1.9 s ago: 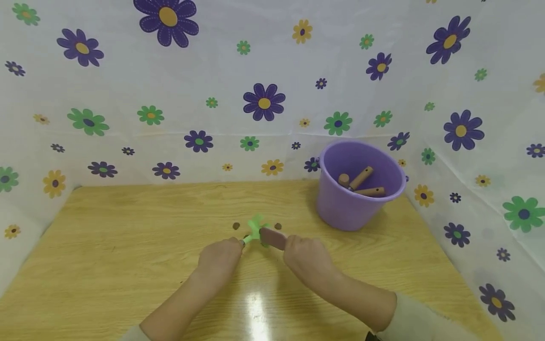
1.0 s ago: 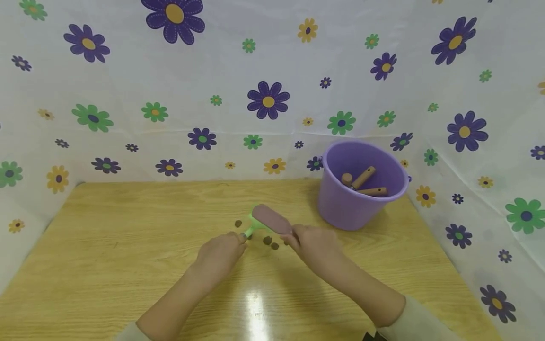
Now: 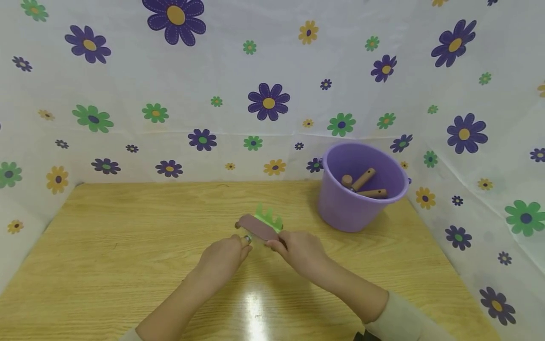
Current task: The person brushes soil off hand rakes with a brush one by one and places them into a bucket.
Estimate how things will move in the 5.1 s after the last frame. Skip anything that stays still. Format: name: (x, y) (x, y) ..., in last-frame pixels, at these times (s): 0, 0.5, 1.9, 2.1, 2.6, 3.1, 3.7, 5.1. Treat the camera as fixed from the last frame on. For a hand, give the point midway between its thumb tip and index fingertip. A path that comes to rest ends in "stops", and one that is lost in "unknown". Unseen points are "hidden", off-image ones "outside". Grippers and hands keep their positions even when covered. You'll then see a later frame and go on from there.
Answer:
mauve cleaning brush: (272, 236) (278, 230) (286, 210) (281, 213) (269, 224) (270, 232) (279, 227) (288, 214)
right hand: (266, 244) (276, 236) (282, 213) (276, 222) (263, 233) (263, 240) (274, 235) (285, 218)

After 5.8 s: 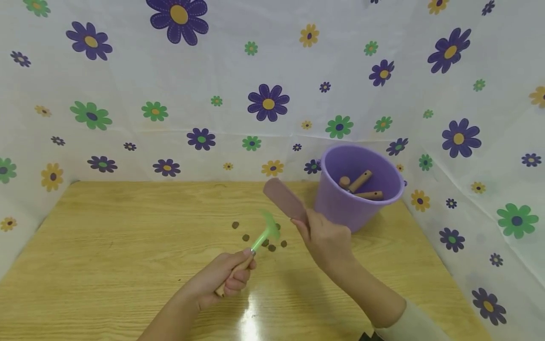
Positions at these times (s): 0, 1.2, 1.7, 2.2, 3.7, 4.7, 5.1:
mauve cleaning brush: (297, 210) (272, 236) (284, 222) (284, 222) (293, 216) (269, 245) (276, 238)
left hand: (246, 254) (236, 241) (237, 244) (238, 245) (236, 247) stops
right hand: (292, 216) (271, 240) (280, 228) (279, 226) (286, 222) (267, 246) (273, 243)

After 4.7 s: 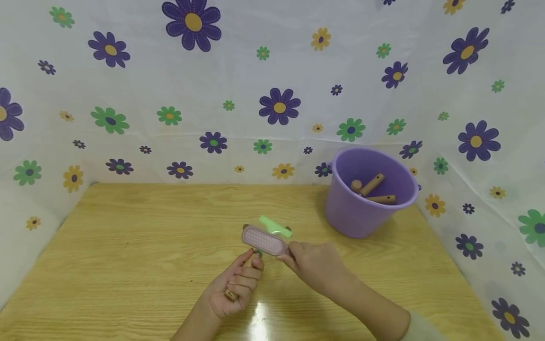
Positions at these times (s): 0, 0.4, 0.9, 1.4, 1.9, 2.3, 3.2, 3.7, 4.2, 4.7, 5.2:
mauve cleaning brush: (280, 248) (287, 241) (293, 229) (292, 231) (293, 237) (299, 232) (287, 237) (277, 249) (283, 241) (291, 230) (294, 230)
right hand: (278, 249) (284, 246) (290, 237) (287, 236) (288, 242) (292, 235) (283, 241) (276, 254) (279, 246) (286, 236) (287, 233)

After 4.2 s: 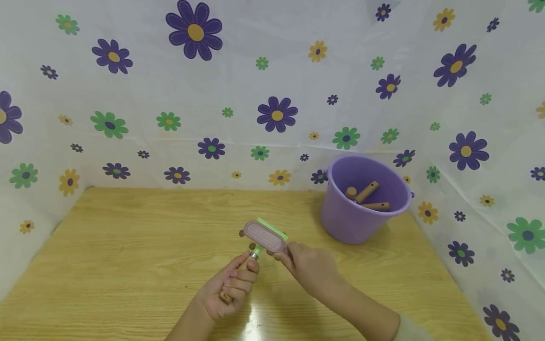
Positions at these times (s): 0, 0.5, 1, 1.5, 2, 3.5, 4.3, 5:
mauve cleaning brush: (280, 245) (288, 235) (290, 235) (293, 241) (301, 227) (279, 250) (293, 232) (288, 237)
right hand: (276, 251) (282, 241) (284, 238) (289, 244) (292, 232) (276, 253) (286, 239) (284, 242)

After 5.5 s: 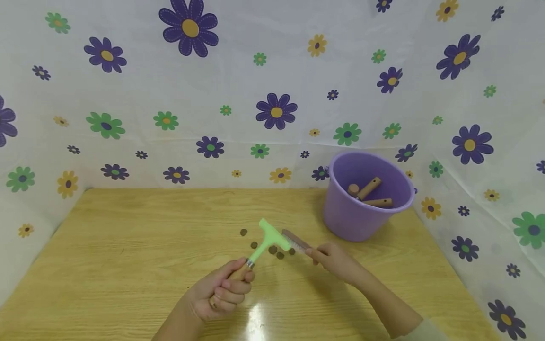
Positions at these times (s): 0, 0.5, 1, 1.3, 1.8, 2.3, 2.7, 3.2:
green hand rake with wooden handle: (250, 262) (256, 256) (264, 222) (280, 197) (315, 168) (328, 181) (340, 182) (343, 183)
mauve cleaning brush: (306, 248) (330, 265) (356, 271) (359, 277) (365, 284) (367, 288) (366, 291) hidden
left hand: (239, 261) (249, 258) (258, 232) (272, 202) (303, 177) (311, 186) (317, 166) unknown
right hand: (300, 254) (324, 268) (349, 274) (351, 280) (357, 286) (359, 289) (357, 291) unknown

